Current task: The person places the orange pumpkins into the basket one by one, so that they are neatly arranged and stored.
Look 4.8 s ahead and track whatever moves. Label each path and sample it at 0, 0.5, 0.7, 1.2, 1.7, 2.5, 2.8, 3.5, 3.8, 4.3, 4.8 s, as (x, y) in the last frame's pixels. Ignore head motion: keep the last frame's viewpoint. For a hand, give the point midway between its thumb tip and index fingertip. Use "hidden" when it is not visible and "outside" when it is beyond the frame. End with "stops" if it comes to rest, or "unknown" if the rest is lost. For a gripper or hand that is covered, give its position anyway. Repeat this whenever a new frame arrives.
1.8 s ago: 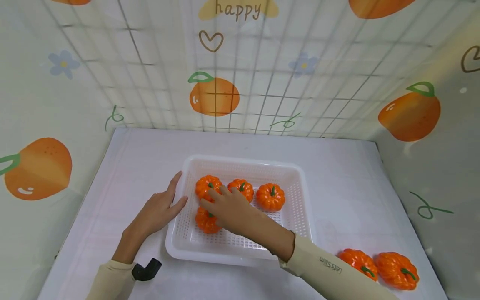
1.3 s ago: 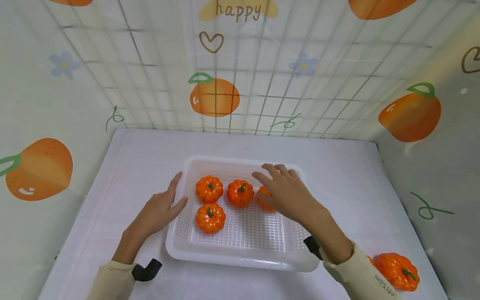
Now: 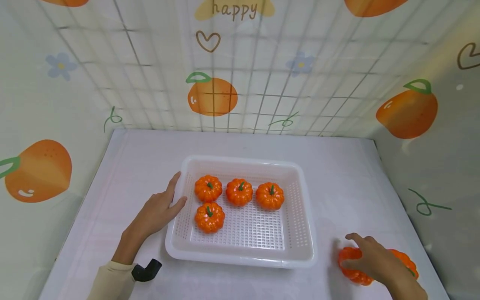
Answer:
small orange pumpkin: (355, 266) (355, 266) (356, 264) (355, 248) (347, 217) (303, 190) (280, 194) (249, 206) (243, 213) (239, 218) (238, 220)
right hand: (352, 249) (355, 256) (355, 256) (355, 238) (349, 214) (309, 190) (290, 193) (259, 209) (253, 215) (250, 221) (250, 222)

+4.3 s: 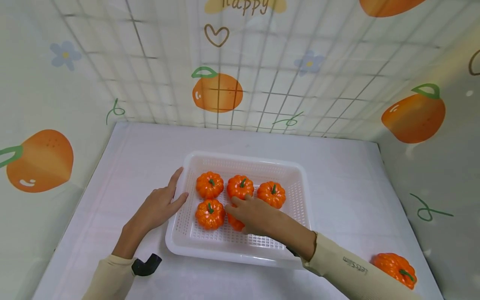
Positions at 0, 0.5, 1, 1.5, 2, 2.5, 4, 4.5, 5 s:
small orange pumpkin: (395, 272) (395, 272) (395, 272) (395, 272) (395, 272) (395, 272) (393, 270) (392, 269) (391, 259)
right hand: (251, 219) (251, 220) (251, 219) (266, 203) (306, 193) (346, 202) (391, 262) (392, 263) (390, 252)

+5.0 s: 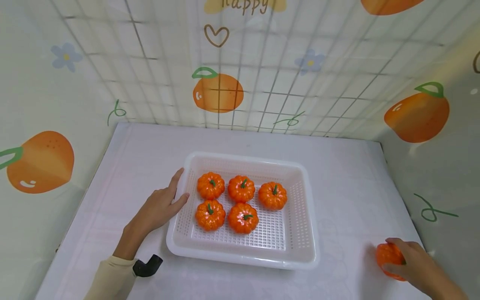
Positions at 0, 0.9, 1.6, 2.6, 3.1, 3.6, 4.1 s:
small orange pumpkin: (394, 261) (353, 210) (305, 195) (269, 215) (270, 220) (271, 222) hidden
right hand: (393, 253) (356, 206) (308, 196) (279, 217) (280, 220) (280, 223) unknown

